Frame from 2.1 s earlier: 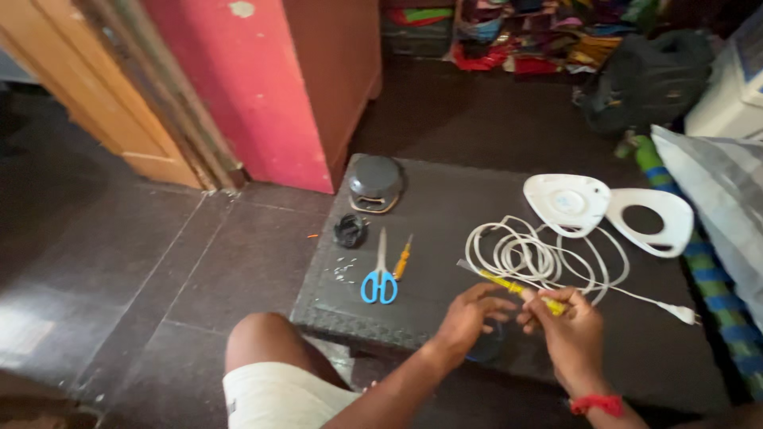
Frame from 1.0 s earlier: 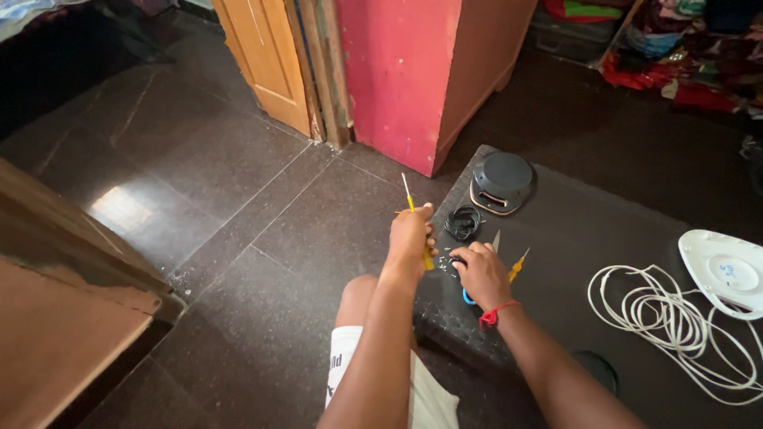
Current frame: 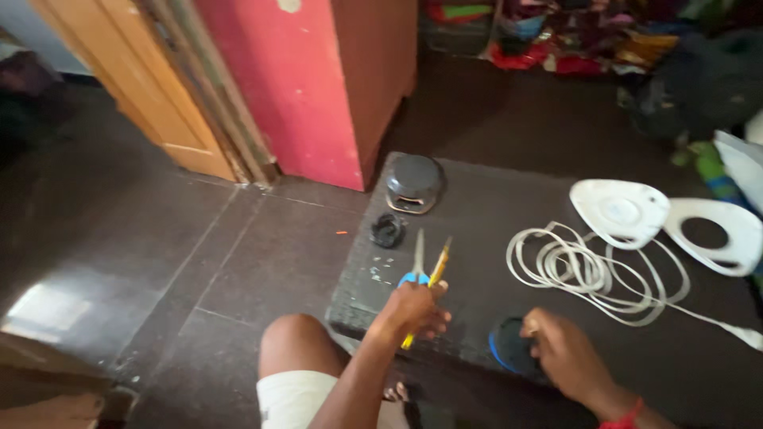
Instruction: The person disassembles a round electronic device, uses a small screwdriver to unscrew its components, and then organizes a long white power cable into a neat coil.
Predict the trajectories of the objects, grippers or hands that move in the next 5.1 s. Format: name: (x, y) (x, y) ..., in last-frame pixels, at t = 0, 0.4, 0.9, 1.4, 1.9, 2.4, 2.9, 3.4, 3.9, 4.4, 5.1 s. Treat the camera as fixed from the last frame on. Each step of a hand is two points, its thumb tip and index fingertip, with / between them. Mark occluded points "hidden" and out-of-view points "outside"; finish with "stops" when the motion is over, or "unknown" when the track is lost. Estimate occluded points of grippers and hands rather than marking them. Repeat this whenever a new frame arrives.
yellow-handled screwdriver: (427, 296) (485, 351) (488, 331) (523, 313) (545, 329) (537, 324) (542, 331) (542, 337) (542, 337) (537, 343) (509, 323)
round black and blue device: (515, 346) (515, 346) (531, 331) (555, 310) (584, 337) (589, 334) (588, 346) (588, 351) (592, 353) (584, 361) (571, 344)
left hand: (442, 285)/(442, 297) (508, 362)/(498, 372) (513, 340)/(496, 328) (555, 322)/(534, 305) (573, 342)/(554, 326) (589, 346)/(548, 326) (570, 331)/(550, 330) (569, 332)/(548, 333) (570, 333)/(547, 335) (549, 318)/(564, 335) (526, 315)/(514, 322)
right hand: (532, 320)/(528, 325) (579, 329)/(575, 336) (590, 321)/(575, 335) (615, 319)/(602, 320) (620, 326)/(615, 314) (609, 333)/(605, 320) (608, 327)/(626, 331) (597, 330)/(612, 337) (590, 336)/(602, 335) (609, 319)/(597, 310) (571, 346)/(581, 338)

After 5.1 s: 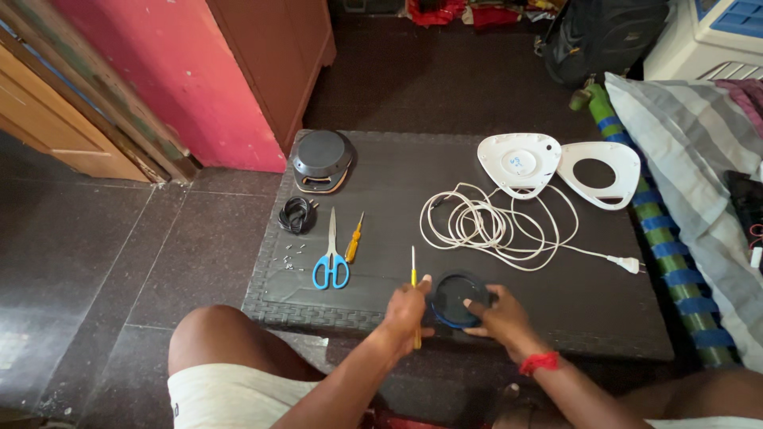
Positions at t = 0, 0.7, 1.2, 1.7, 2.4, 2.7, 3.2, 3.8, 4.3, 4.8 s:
yellow-handled screwdriver: (414, 288) (441, 304) (510, 269) (503, 269) (486, 277) (482, 280) (485, 280) (486, 280) (478, 284) (456, 283)
round black and blue device: (460, 300) (430, 286) (430, 286) (441, 308) (447, 312) stops
left hand: (426, 279)/(421, 287) (429, 277)/(451, 283) (417, 272)/(403, 256) (426, 300)/(412, 293) (440, 308)/(426, 293) (427, 307)/(437, 283) (432, 302)/(437, 286) (432, 303)/(437, 289) (431, 306)/(435, 289) (426, 302)/(430, 289)
right hand: (468, 301)/(481, 292) (458, 323)/(449, 270) (511, 265)/(500, 261) (498, 267)/(498, 252) (485, 283)/(478, 262) (480, 287)/(474, 268) (481, 287)/(477, 270) (485, 287)/(479, 269) (474, 292)/(470, 271) (468, 287)/(446, 263)

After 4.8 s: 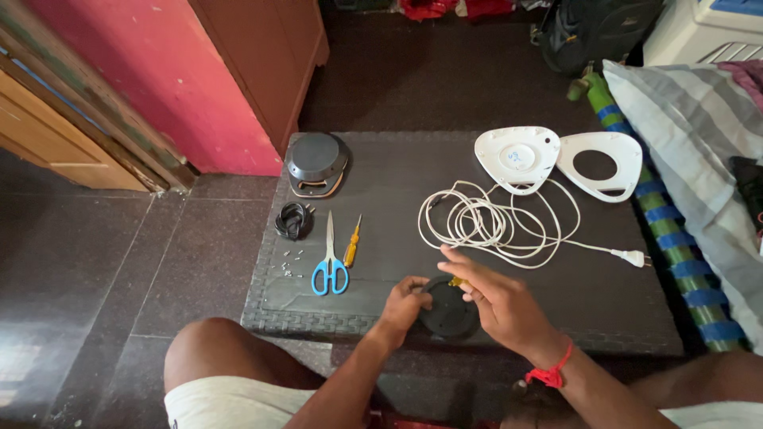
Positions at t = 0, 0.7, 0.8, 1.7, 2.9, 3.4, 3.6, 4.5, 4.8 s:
yellow-handled screwdriver: (455, 281) (465, 271) (462, 269) (461, 270) (468, 260) (465, 262) (459, 266) (467, 260) (462, 265)
right hand: (467, 285)/(445, 262) (454, 278)/(456, 256) (470, 268)/(456, 234) (470, 266)/(452, 241) (461, 265)/(463, 253) (455, 261)/(459, 241) (463, 263)/(448, 242) (452, 265)/(461, 237) (470, 260)/(454, 232)

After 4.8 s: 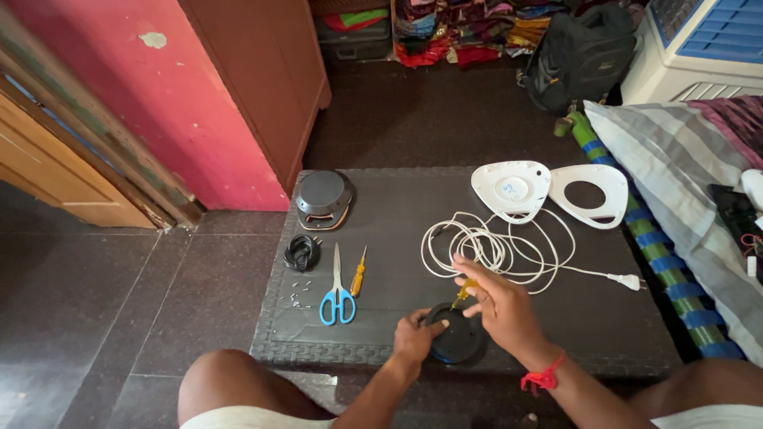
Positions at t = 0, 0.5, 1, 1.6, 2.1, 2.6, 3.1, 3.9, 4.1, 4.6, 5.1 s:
yellow-handled screwdriver: (464, 292) (469, 284) (471, 291) (455, 300) (458, 293) (467, 299) (514, 289) (578, 305) (578, 308) (606, 317) (606, 317)
round black and blue device: (454, 334) (454, 333) (454, 332) (457, 339) (457, 338) (455, 339) (415, 298) (421, 298) (432, 299) (431, 303) (425, 300)
left hand: (445, 324)/(437, 312) (445, 323)/(439, 313) (445, 324)/(436, 312) (451, 329)/(443, 313) (449, 329)/(443, 314) (446, 329)/(439, 315) (399, 306)/(392, 278) (406, 300)/(394, 280) (418, 301)/(402, 282) (414, 303)/(395, 285) (405, 312)/(391, 289)
right hand: (471, 286)/(454, 260) (458, 290)/(465, 280) (467, 291)/(463, 265) (462, 298)/(445, 286) (452, 292)/(456, 281) (451, 299)/(475, 300) (529, 270)/(530, 280) (599, 314)/(592, 307) (593, 319)/(586, 313) (560, 267)/(566, 256) (585, 236)/(599, 211)

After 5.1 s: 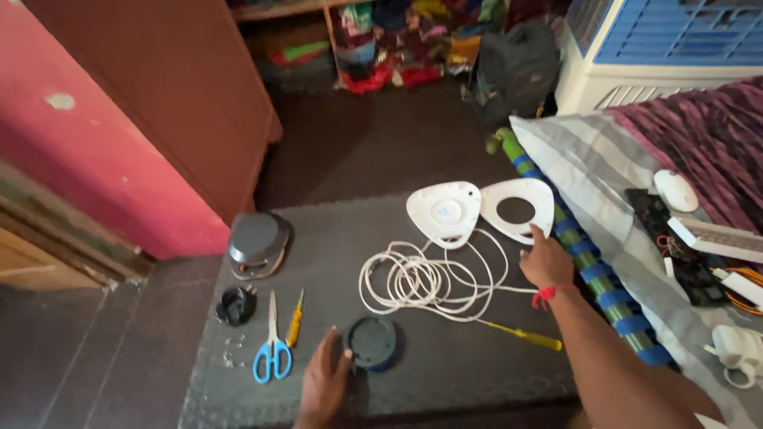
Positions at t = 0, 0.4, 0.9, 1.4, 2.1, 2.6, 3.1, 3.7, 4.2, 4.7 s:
yellow-handled screwdriver: (525, 335) (525, 335) (525, 335) (525, 335) (460, 359) (311, 331) (305, 316) stops
round black and blue device: (373, 342) (373, 342) (373, 342) (373, 342) (373, 342) (373, 342) (348, 346) (507, 332) (493, 309) (378, 325)
white triangular cover with round hole: (517, 210) (528, 216) (465, 265) (334, 351) (271, 343) (171, 345) (211, 359) (341, 351) (371, 333) (385, 328)
left hand: (348, 352)/(332, 329) (351, 354)/(337, 331) (361, 343)/(341, 319) (322, 367)/(327, 347) (257, 356)/(267, 343) (151, 352)/(159, 346) (189, 358)/(198, 352) (320, 361)/(323, 345) (337, 340)/(348, 326) (348, 328)/(362, 325)
right hand: (522, 253)/(533, 226) (518, 256)/(531, 240) (467, 310)/(478, 289) (461, 344)/(470, 313) (446, 353)/(456, 351) (301, 331)/(315, 342) (306, 346)/(313, 324) (502, 352)/(489, 318) (478, 331)/(497, 284) (392, 344)/(398, 296)

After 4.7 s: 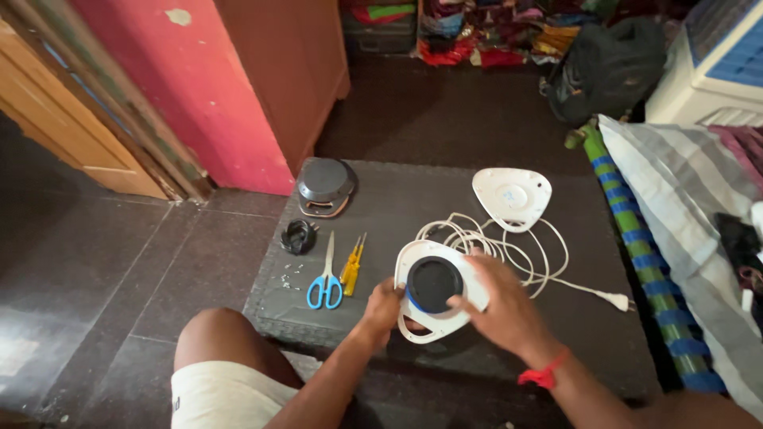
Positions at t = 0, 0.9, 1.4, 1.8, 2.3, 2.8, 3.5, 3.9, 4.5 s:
round black and blue device: (434, 285) (392, 211) stops
white triangular cover with round hole: (439, 290) (392, 217) stops
long white power cable: (489, 250) (490, 249) (456, 291) (445, 299) (445, 300) (444, 293) (471, 282) stops
left hand: (402, 284)/(414, 284) (455, 243)/(437, 216) (429, 352)/(433, 335) (414, 349)/(413, 345) (422, 357)/(412, 344) (392, 326)/(403, 314) (407, 303)/(404, 296) (417, 319)/(426, 316) (414, 301)/(408, 295)
right hand: (454, 301)/(467, 258) (515, 307)/(527, 305) (535, 301)/(560, 281) (539, 306)/(544, 302) (490, 297)/(489, 292) (421, 353)/(429, 309) (530, 305)/(531, 300) (456, 314)/(447, 270) (548, 282)/(537, 287)

